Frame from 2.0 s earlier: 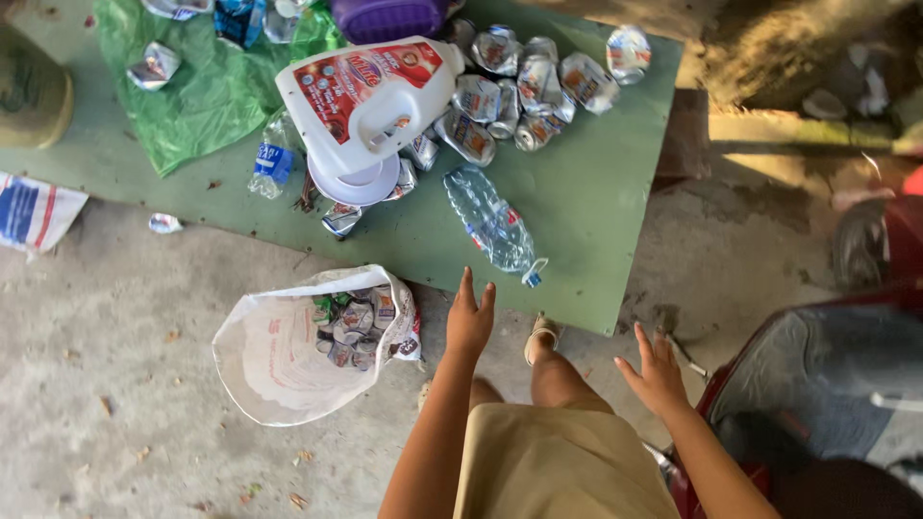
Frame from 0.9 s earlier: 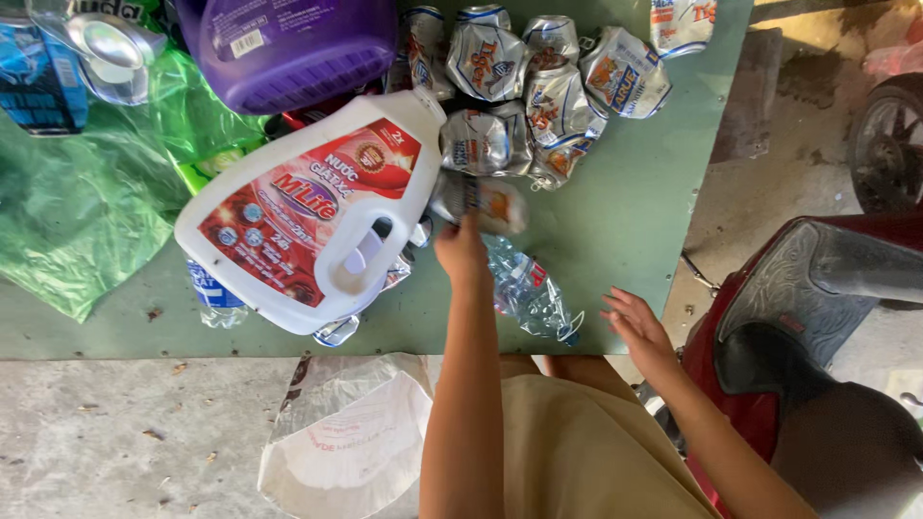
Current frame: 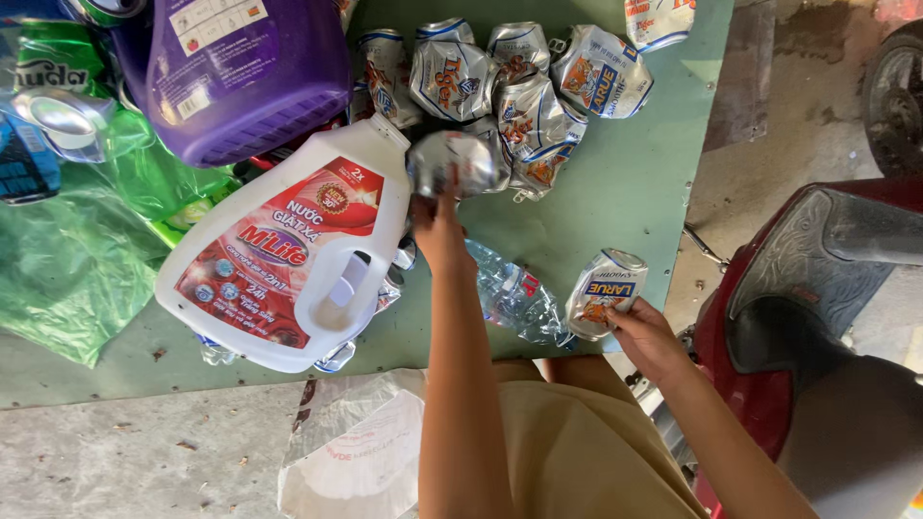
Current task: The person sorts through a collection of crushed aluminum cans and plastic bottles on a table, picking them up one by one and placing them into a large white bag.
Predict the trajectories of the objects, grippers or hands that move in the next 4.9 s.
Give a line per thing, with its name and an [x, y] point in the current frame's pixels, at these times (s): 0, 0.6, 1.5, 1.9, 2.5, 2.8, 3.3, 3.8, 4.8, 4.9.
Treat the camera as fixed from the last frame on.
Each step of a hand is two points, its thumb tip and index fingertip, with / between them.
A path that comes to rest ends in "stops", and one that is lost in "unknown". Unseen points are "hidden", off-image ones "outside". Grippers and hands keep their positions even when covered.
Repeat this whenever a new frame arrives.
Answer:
crushed silver Larue can: [606, 293] [594, 268] [612, 315] [630, 336] [761, 423] [655, 503] outside outside outside outside
crushed silver beer can: [454, 163] [580, 284] [635, 320] [656, 325] [694, 458] hidden hidden hidden hidden hidden
dented silver and blue beer can: [428, 177] [428, 177] [426, 201] [497, 248] outside outside outside outside outside outside
left hand: [450, 185]/[441, 184] [573, 282]/[568, 264] [425, 221]/[415, 226] [474, 255]/[458, 256] [641, 441]/[632, 397] outside outside outside outside outside
right hand: [613, 308]/[606, 299] [586, 290]/[580, 274] [619, 333]/[615, 319] [638, 324]/[627, 309] [725, 336]/[684, 303] [651, 373]/[636, 334] [584, 433]/[558, 416] [508, 468]/[488, 443] [325, 462]/[330, 451] [317, 445]/[320, 431]

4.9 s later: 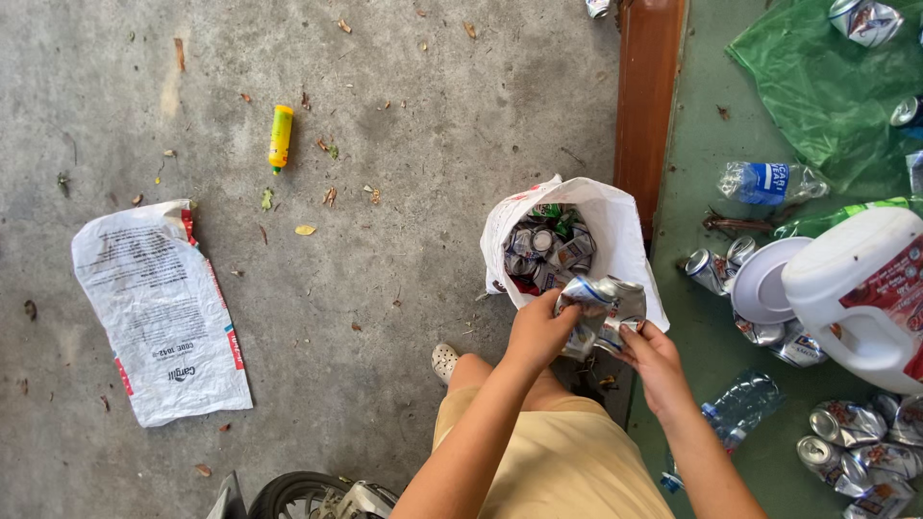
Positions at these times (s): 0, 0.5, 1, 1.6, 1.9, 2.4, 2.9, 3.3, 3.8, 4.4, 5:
left hand: [578, 308]/[571, 302] [543, 295]/[533, 251] [406, 211]/[396, 166] [303, 93]/[303, 68] outside outside outside outside outside [705, 36]/[720, 40] [728, 107]/[734, 104]
right hand: [627, 331]/[618, 324] [570, 294]/[554, 287] [426, 162]/[376, 176] [483, 90]/[477, 88] outside outside outside outside [553, 44]/[585, 24] [634, 137]/[634, 145] [682, 175]/[688, 185]

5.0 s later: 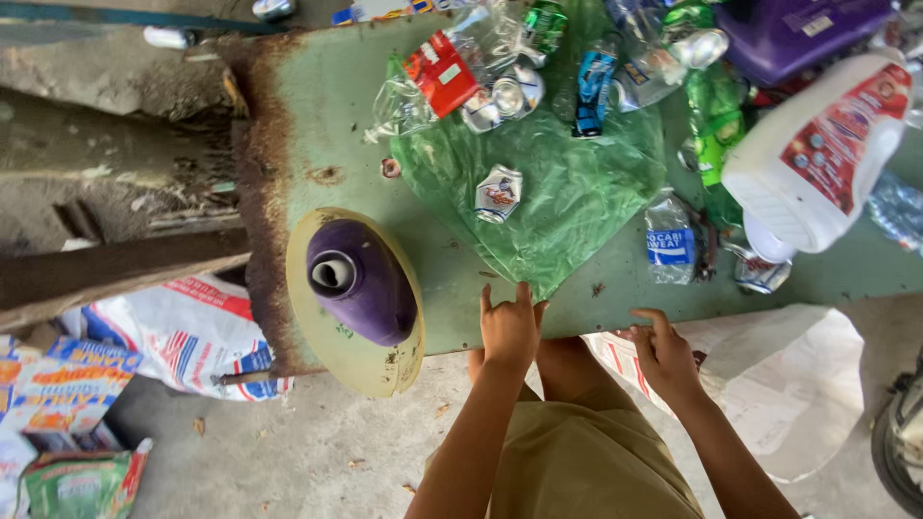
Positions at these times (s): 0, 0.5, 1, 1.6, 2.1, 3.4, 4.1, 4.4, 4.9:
crushed blue can: [594, 89] [594, 89] [594, 89] [604, 134] [631, 251] [613, 253] [620, 256] [613, 336] [592, 395]
small crushed silver Tiger can: [499, 193] [499, 193] [499, 193] [499, 193] [510, 176] [635, 281] [643, 275] [631, 285] [619, 335]
crumpled silver can with blue stripes: [516, 91] [516, 91] [516, 91] [516, 91] [516, 91] [516, 91] [606, 247] [603, 278] [568, 348]
left hand: [541, 304]/[528, 293] [545, 264]/[540, 235] [565, 159]/[554, 140] [569, 178]/[572, 170] [513, 195]/[493, 166] [530, 139]/[515, 105] [592, 276]/[586, 246] [601, 295]/[596, 281] [562, 349]/[565, 327]
right hand: [637, 332]/[641, 316] [625, 325]/[633, 262] [685, 313]/[694, 268] [659, 268]/[645, 253] [635, 272]/[626, 268] [618, 288]/[621, 278] [620, 294]/[620, 277] [608, 313]/[604, 293] [610, 377]/[598, 346]

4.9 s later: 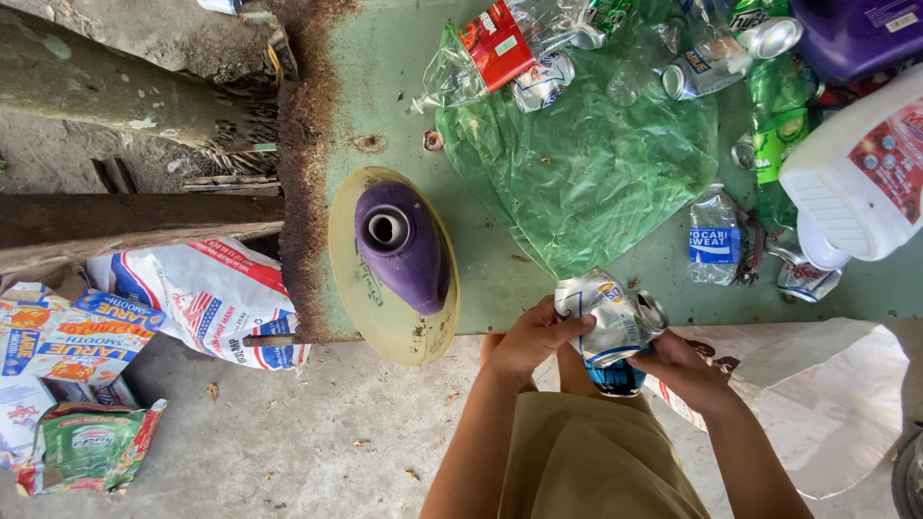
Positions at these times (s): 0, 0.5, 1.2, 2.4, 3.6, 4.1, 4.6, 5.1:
crushed blue can: [616, 373] [626, 416] [634, 518] [754, 392] stops
small crushed silver Tiger can: [648, 313] [637, 436] hidden hidden hidden hidden hidden hidden
crumpled silver can with blue stripes: [598, 317] [586, 502] outside [786, 415] hidden hidden hidden hidden
crushed silver and blue can: [806, 278] [806, 278] [806, 278] [806, 278] [748, 315] [700, 278] [699, 281] [713, 302]
left hand: [590, 320]/[593, 299] [568, 464]/[575, 435] outside [785, 453]/[769, 421] [746, 292]/[727, 267] [696, 279]/[680, 266] [694, 280]/[678, 265] [710, 301]/[694, 285]
right hand: [635, 356]/[623, 325] [644, 441]/[633, 399] outside [791, 485]/[791, 456] [762, 322]/[756, 319] [761, 297]/[752, 297] [757, 288]/[771, 279] [763, 292]/[755, 294]

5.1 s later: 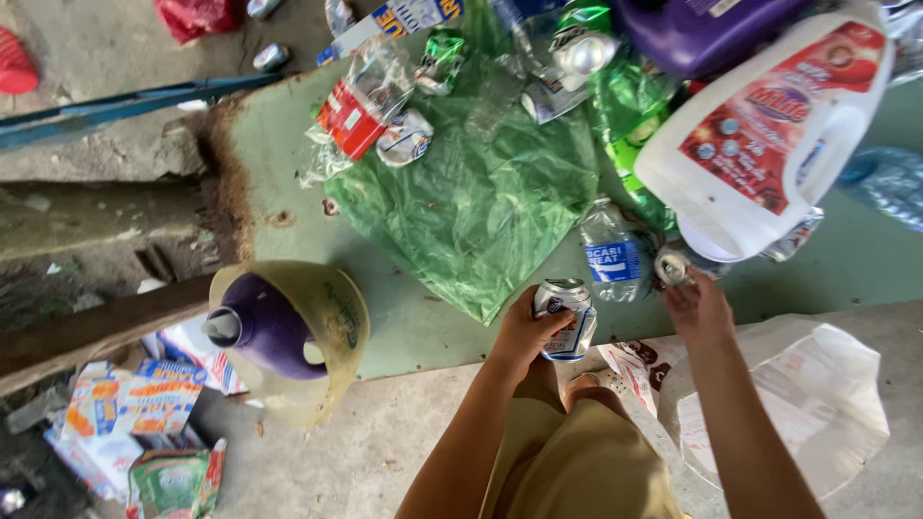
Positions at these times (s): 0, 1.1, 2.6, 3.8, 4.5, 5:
crushed silver and blue can: [564, 317] outside hidden hidden hidden hidden
crushed silver beer can: [681, 265] outside hidden hidden hidden hidden
left hand: [569, 314]/[563, 297] outside outside outside outside outside
right hand: [693, 270]/[690, 272] outside outside outside outside outside

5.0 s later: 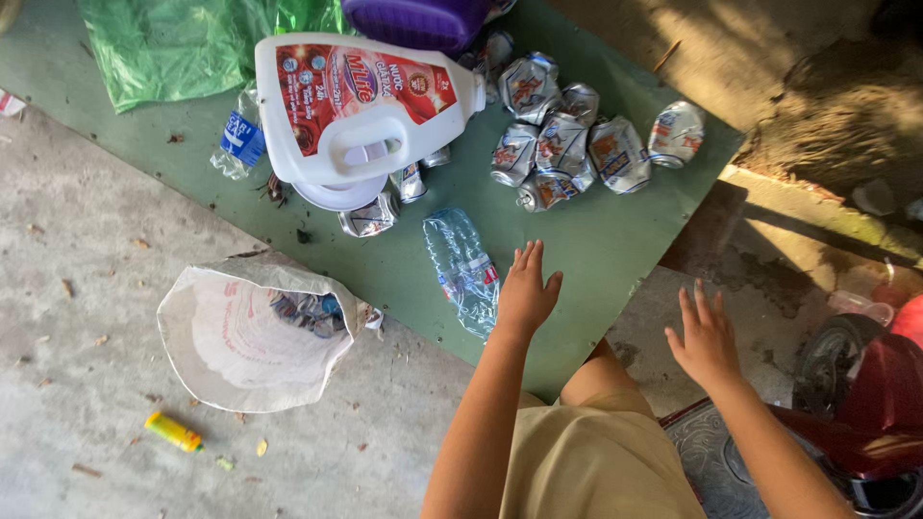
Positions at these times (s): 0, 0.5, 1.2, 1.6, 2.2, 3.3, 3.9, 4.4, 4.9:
dented Larue can with orange logo: [551, 189] [551, 189] [573, 225] [565, 257] [542, 302] outside outside outside outside
flattened silver Larue can: [619, 154] [619, 154] [619, 154] [607, 225] [604, 319] [516, 434] [370, 512] outside [242, 491]
left hand: [557, 275]/[535, 240] [561, 248]/[547, 220] [544, 263]/[534, 258] [533, 271]/[509, 253] [541, 302]/[554, 295] [532, 462]/[475, 442] outside outside outside
right hand: [666, 330]/[683, 289] [637, 252]/[639, 216] [625, 298]/[632, 293] [608, 257]/[633, 244] [620, 323]/[610, 306] [555, 445]/[547, 419] outside/[417, 489] [341, 518]/[327, 474] [262, 477]/[258, 444]

